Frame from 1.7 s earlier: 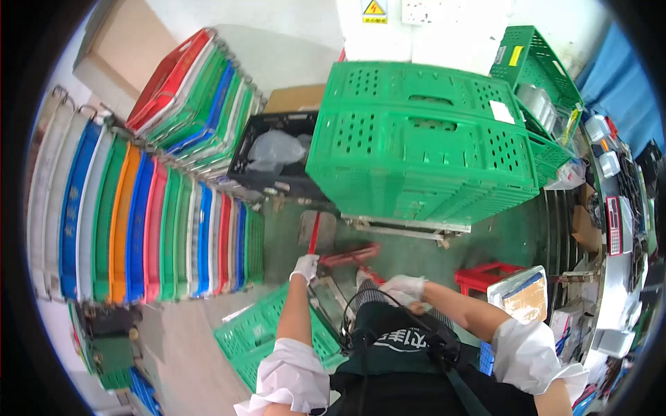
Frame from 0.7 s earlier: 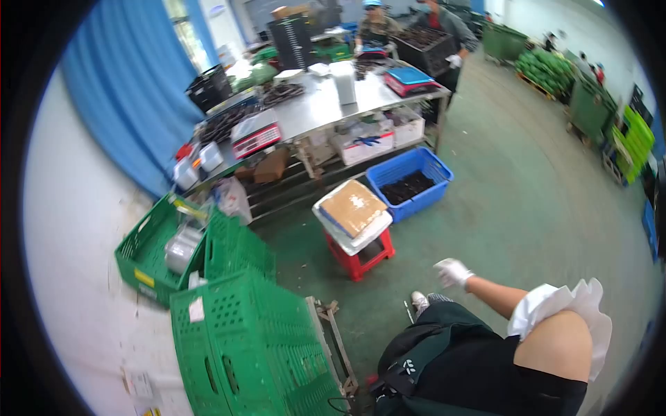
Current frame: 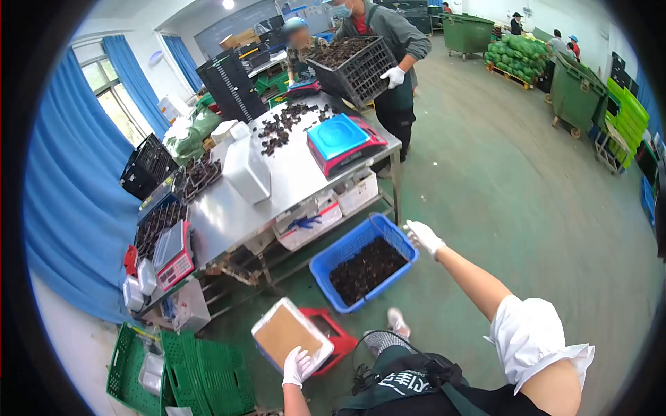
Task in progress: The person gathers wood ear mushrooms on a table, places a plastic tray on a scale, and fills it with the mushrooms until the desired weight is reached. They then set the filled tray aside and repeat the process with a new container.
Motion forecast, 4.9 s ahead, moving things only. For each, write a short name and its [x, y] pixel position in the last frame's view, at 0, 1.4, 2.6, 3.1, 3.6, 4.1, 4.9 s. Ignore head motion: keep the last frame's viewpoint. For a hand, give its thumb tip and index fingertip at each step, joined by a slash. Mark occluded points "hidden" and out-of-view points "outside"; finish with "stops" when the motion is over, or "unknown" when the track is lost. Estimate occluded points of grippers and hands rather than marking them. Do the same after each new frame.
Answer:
blue-topped red digital scale: [344, 144] [389, 157] [402, 157] [383, 149] [382, 151] [374, 148] [363, 141]
left hand: [295, 349]/[299, 347] [354, 169]/[366, 174] [364, 170]/[379, 175] [345, 163]/[361, 166] [351, 156]/[357, 165] [347, 149]/[353, 157] [337, 139]/[343, 147]
right hand: [405, 221]/[405, 230] [411, 132]/[410, 143] [421, 129]/[417, 142] [401, 123]/[399, 135] [398, 128]/[397, 139] [391, 125]/[389, 134] [383, 120]/[380, 128]

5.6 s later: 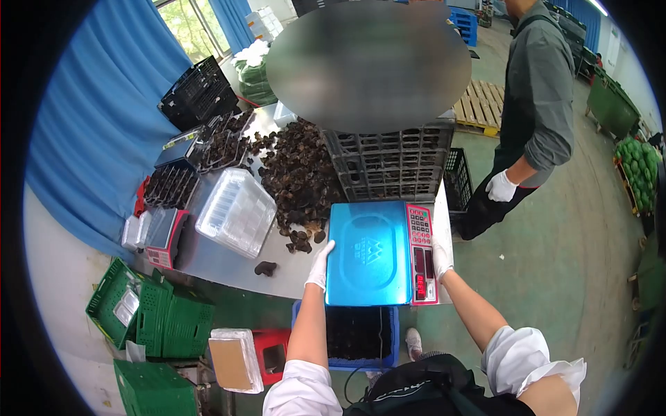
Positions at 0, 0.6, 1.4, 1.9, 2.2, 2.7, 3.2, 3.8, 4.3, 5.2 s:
red plastic stool with foam and cardboard pad: [247, 360] [247, 360] [247, 360] [247, 360] [247, 360] [247, 360] hidden hidden hidden [257, 373]
left hand: [331, 238]/[341, 242] outside outside [253, 410]/[254, 408] [215, 377]/[213, 373] [109, 281]/[112, 249] [215, 251]/[214, 233] [160, 160]/[174, 146] [208, 225]/[209, 216] [210, 247]/[212, 235]
right hand: [431, 235]/[421, 242] [393, 371]/[388, 374] outside/[301, 415] [307, 386]/[309, 384] [268, 366]/[269, 363] [297, 359]/[297, 356] [244, 297]/[255, 297] [264, 286]/[275, 301] [256, 308]/[267, 312] [253, 361]/[257, 370]

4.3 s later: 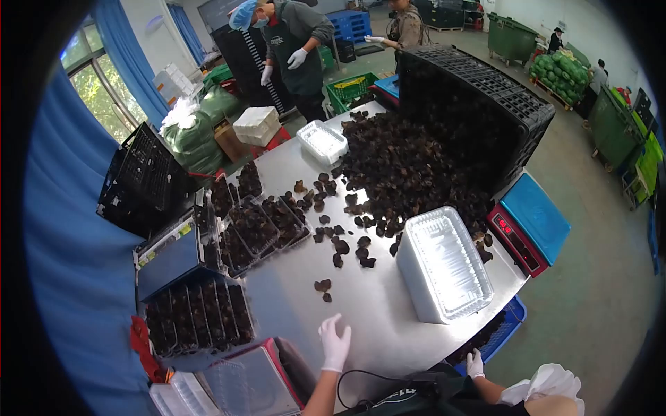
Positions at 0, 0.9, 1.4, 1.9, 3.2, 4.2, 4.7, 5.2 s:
red plastic stool with foam and cardboard pad: hidden outside outside [438, 414] [428, 386] hidden hidden hidden
dark lobed wood ear mushroom: [477, 301] [477, 301] [477, 301] [477, 301] [477, 301] [474, 253] hidden hidden
left hand: [349, 330]/[338, 317] [365, 352]/[354, 338] [369, 355]/[356, 340] stops
right hand: [469, 352]/[472, 346] [452, 409]/[459, 411] [435, 397]/[443, 400] [430, 396]/[437, 399] [421, 359]/[418, 360] [480, 238]/[478, 233] [520, 264]/[520, 261] [508, 298]/[508, 293]

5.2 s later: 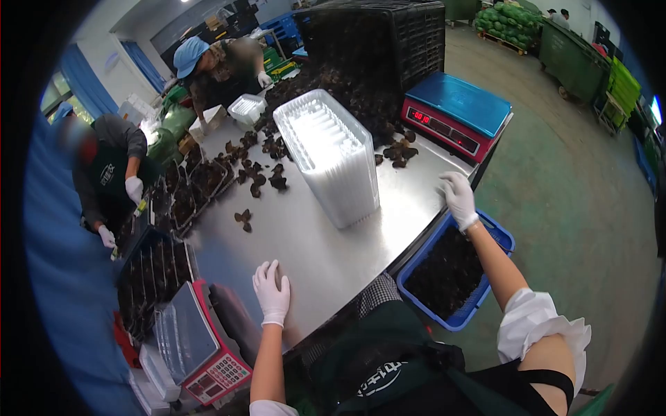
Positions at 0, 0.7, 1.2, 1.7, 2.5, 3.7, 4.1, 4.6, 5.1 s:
tall stack of clear plastic trays: [329, 156] [329, 156] [329, 156] [329, 156] [327, 161] [404, 149] stops
left hand: [285, 279]/[275, 263] [284, 281]/[274, 263] [284, 279]/[275, 264] [284, 278]/[274, 264] [319, 245]/[306, 223] [249, 253]/[241, 253] [275, 295]/[232, 282] [253, 313]/[251, 327] [290, 311]/[266, 286]
right hand: [446, 185]/[443, 177] [421, 132]/[423, 130] [437, 188]/[441, 177] [431, 189]/[432, 178] [366, 193]/[376, 175] [397, 243]/[390, 226] [350, 225]/[348, 204] [406, 279]/[398, 278] [407, 316]/[409, 316]

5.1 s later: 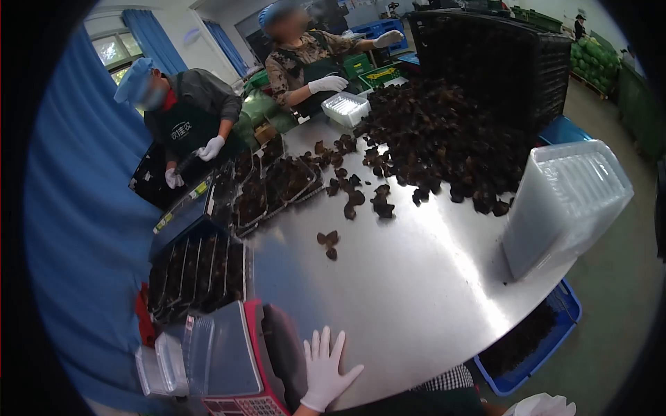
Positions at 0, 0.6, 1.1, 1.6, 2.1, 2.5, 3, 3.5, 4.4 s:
brown three-lobed wood ear mushroom: [329, 243] [329, 243] [329, 243] [329, 243] [329, 243] [329, 243] [359, 247] [371, 253] [371, 253]
handful of wood ear mushrooms: hidden hidden hidden hidden hidden hidden hidden [423, 221] [396, 247]
left hand: [363, 368]/[341, 334] [364, 372]/[341, 337] [365, 375]/[343, 340] [363, 367]/[342, 333] [358, 366]/[339, 335] [358, 365]/[337, 335] [354, 366]/[339, 338] [357, 358]/[341, 331] [359, 331]/[362, 318]
right hand: [465, 376]/[467, 375] [462, 342]/[464, 343] [460, 338]/[462, 339] [467, 343]/[468, 344] [505, 377]/[504, 379] [384, 303]/[382, 289] [351, 253]/[342, 236] [417, 215]/[416, 198] [389, 349]/[377, 334]

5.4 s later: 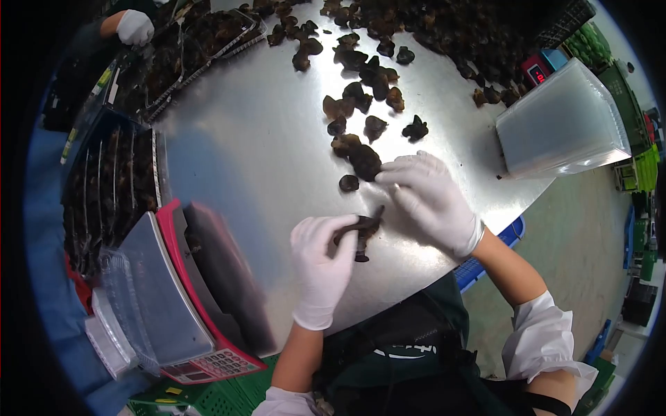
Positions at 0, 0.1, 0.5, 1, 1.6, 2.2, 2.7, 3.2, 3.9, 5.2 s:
large pointed wood ear mushroom: [356, 227] [321, 224] [299, 221] [292, 219] stops
small wood ear mushroom scrap: hidden hidden hidden [368, 97] [541, 225] hidden hidden hidden hidden hidden
handful of wood ear mushrooms: [362, 154] [355, 159] [349, 162] [352, 173] [352, 173] [351, 174] [334, 172] stops
left hand: [349, 235]/[349, 220] [315, 232]/[316, 217] [294, 233]/[287, 211] [293, 234]/[270, 203] [292, 231]/[272, 201] [285, 235]/[252, 207] [298, 231]/[254, 200] [306, 229]/[260, 199] [308, 228]/[267, 200] [274, 232]/[241, 200]
right hand: [399, 196]/[384, 179] [416, 150]/[405, 136] [362, 159]/[346, 134] [365, 104]/[355, 83] [545, 221]/[541, 205] [349, 192]/[342, 156] [340, 169]/[322, 154] [288, 80]/[293, 76] [272, 48]/[273, 46] [305, 259]/[283, 235]

